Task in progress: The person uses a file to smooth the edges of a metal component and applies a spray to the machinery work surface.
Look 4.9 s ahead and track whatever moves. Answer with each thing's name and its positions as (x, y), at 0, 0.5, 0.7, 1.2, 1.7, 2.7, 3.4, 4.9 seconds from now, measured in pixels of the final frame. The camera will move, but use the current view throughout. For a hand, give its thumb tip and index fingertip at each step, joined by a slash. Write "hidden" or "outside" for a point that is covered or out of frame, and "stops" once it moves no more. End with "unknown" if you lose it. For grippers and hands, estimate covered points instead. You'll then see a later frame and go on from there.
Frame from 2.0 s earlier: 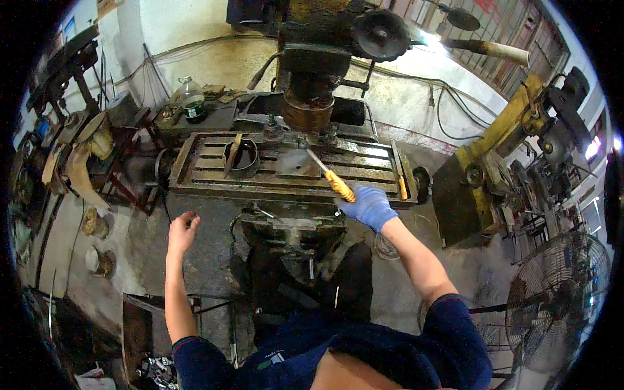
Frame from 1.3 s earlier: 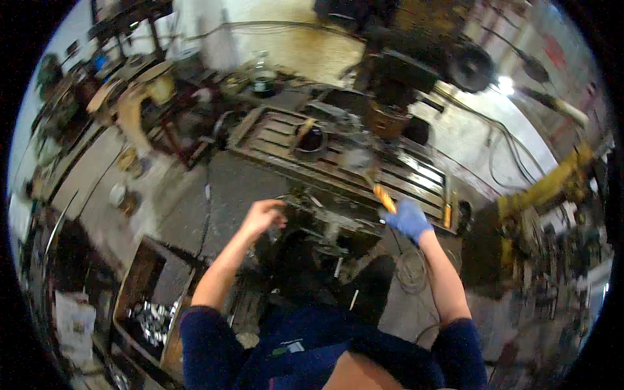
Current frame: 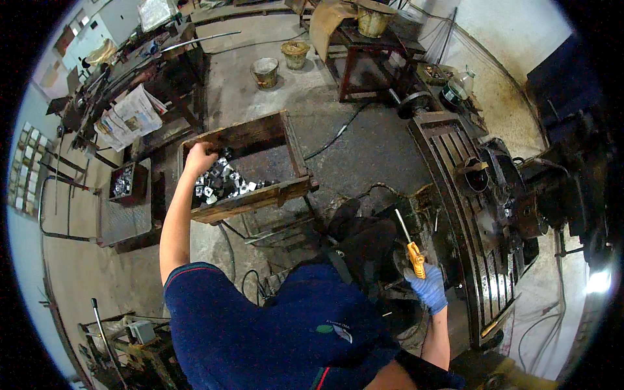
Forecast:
yellow air blow gun: (415, 257) (411, 259) (417, 266) (417, 267) (416, 270) (422, 289) (460, 281) (460, 287)
small shiny metal part: hidden hidden hidden hidden hidden (407, 235) (478, 216) (494, 215)
left hand: (215, 156)/(212, 146) (235, 178)/(236, 173) (232, 179)/(232, 173) (238, 178)/(236, 168) (238, 174)/(234, 165) (411, 233)/(412, 234) (474, 221)/(478, 216) (493, 218)/(490, 206)
right hand: (407, 270)/(413, 272) (402, 273)/(409, 274) (405, 276)/(412, 277) (405, 279)/(414, 279) (403, 282)/(412, 279) (412, 300)/(416, 309) (452, 282)/(453, 287) unknown

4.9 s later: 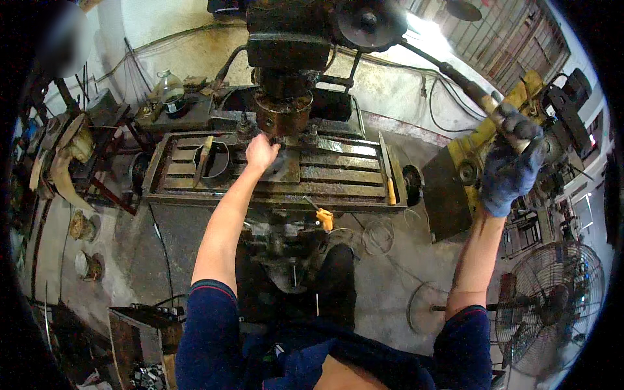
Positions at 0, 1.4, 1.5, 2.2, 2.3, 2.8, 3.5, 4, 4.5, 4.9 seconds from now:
yellow air blow gun: (324, 217) (324, 217) (324, 217) (324, 217) (324, 217) (324, 217) (324, 217) (333, 211) (284, 250) (232, 259)
long machine feed lever with pipe handle: (473, 92) (456, 125) (451, 126) (447, 101) (447, 104) (447, 107) (496, 55) (494, 43) stops
small shiny metal part: hidden hidden hidden hidden hidden (120, 297) (187, 230) (172, 238) (186, 239) (187, 244)
left hand: (278, 146)/(265, 144) (124, 314)/(117, 302) (123, 324)/(117, 314) (165, 379)/(155, 374) (164, 378)/(157, 374) (114, 300)/(116, 299) (174, 221)/(179, 220) (162, 233)/(167, 234) (176, 233)/(179, 238) (181, 238)/(183, 239)
right hand: (537, 138)/(518, 126) (461, 164)/(466, 155) (460, 164)/(466, 156) (477, 148)/(473, 142) (474, 149)/(472, 142) (482, 154)/(479, 147) (539, 94)/(539, 77) (325, 221)/(326, 222) (286, 265)/(293, 245) (236, 278)/(258, 268)

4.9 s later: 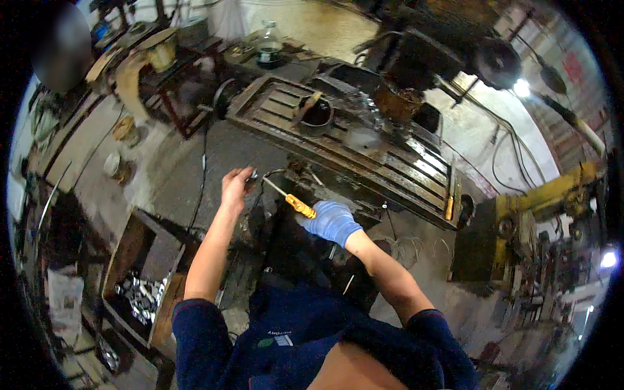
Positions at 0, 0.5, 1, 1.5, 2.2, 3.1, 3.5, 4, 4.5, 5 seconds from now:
yellow air blow gun: (298, 205) (389, 177) (396, 172) (392, 194) (388, 205) stops
long machine feed lever with pipe handle: (568, 116) (568, 116) (568, 116) (568, 116) hidden (574, 115) (549, 147) (534, 154) stops
small shiny metal part: (253, 176) (256, 184) (276, 179) (344, 155) (356, 135) (370, 123) (370, 124) (370, 124) hidden hidden
left hand: (249, 168)/(250, 171) (255, 173)/(254, 176) (276, 170)/(274, 173) (347, 152)/(341, 153) (356, 139)/(355, 132) (370, 128)/(364, 121) (368, 127)/(357, 121) (371, 127)/(359, 123) (330, 131)/(337, 118) (290, 113)/(293, 102)
right hand: (297, 223)/(317, 224) (375, 191)/(387, 201) (389, 181)/(398, 189) (389, 210)/(400, 215) (390, 211)/(395, 213) unknown

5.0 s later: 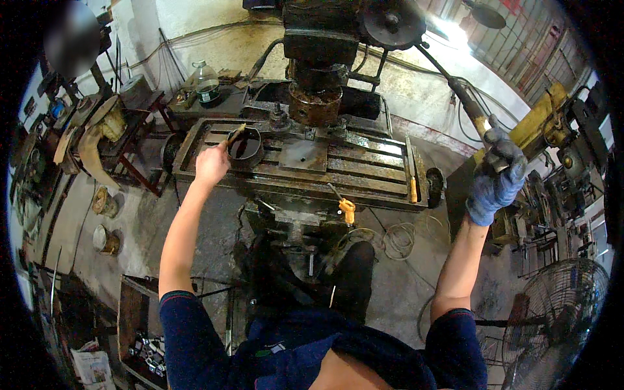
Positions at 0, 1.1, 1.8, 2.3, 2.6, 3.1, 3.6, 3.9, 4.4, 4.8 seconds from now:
yellow air blow gun: (347, 210) (347, 210) (347, 210) (347, 210) (347, 210) (347, 210) (347, 210) (349, 207) (346, 214) (240, 248)
wooden-handled oil brush: (233, 137) (295, 139) (240, 139) stops
long machine feed lever with pipe handle: (468, 103) (458, 109) (450, 115) (465, 114) (468, 111) (489, 97) (482, 73) stops
small shiny metal part: hidden hidden hidden hidden hidden hidden hidden (125, 302) (176, 229) (194, 230)
left hand: (225, 152)/(225, 141) (284, 145)/(286, 142) (237, 157)/(231, 143) (130, 272)/(124, 255) (156, 338)/(149, 333) (159, 338)/(152, 336) (155, 331)/(147, 330) (114, 298)/(118, 293) (163, 227)/(174, 237) (182, 226)/(191, 231)
right hand: (520, 160)/(499, 144) (508, 169)/(485, 163) (488, 178)/(469, 173) (502, 160)/(503, 148) (507, 142)/(504, 134) (541, 110)/(532, 104) (453, 188)/(456, 182) (345, 218)/(347, 216) (333, 228)/(343, 219) (245, 266)/(270, 259)

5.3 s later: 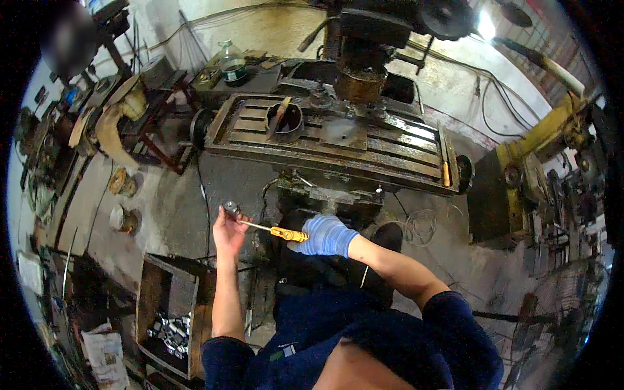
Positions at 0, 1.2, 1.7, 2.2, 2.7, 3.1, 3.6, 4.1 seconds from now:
yellow air blow gun: (287, 233) (358, 158) (368, 198) (395, 156) (380, 185) stops
small shiny metal part: (232, 209) (252, 203) (312, 174) (330, 137) (335, 126) (335, 124) (345, 117) hidden
left hand: (217, 207)/(230, 209) (248, 201)/(251, 193) (313, 182)/(318, 161) (328, 145)/(330, 130) (334, 129)/(336, 121) (334, 129)/(334, 122) (345, 122)/(344, 114) (331, 110)/(324, 99)
right hand: (292, 247)/(315, 241) (361, 167)/(375, 171) (372, 214)/(387, 212) (383, 172)/(385, 169) (381, 193)/(390, 193) (400, 178)/(382, 183) (437, 201)/(423, 202) (499, 151)/(493, 153)

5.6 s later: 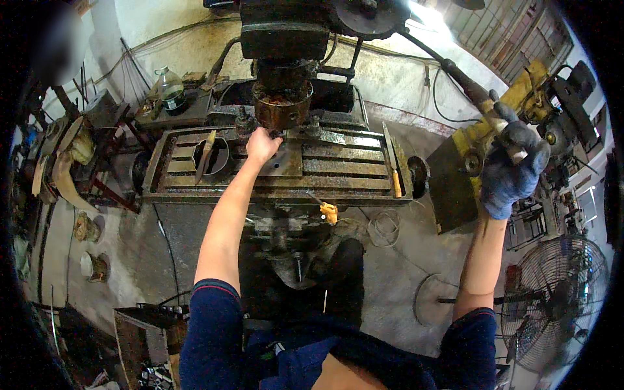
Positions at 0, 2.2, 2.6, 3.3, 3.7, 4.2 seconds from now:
wooden-handled oil brush: (206, 154) (204, 148) (245, 144) (268, 146) (274, 153) (276, 155)
long machine feed lever with pipe handle: (471, 88) (462, 93) (459, 96) (449, 104) (441, 105) (442, 108)
left hand: (280, 140)/(269, 142) (196, 171)/(191, 158) (242, 142)/(247, 143) (256, 153)/(256, 150) (257, 160)/(259, 157) (256, 163)/(258, 156)
right hand: (540, 147)/(516, 131) (521, 151)/(495, 136) (517, 157)/(491, 149) (501, 170)/(478, 166) (489, 173)/(463, 173) (488, 178)/(461, 171)

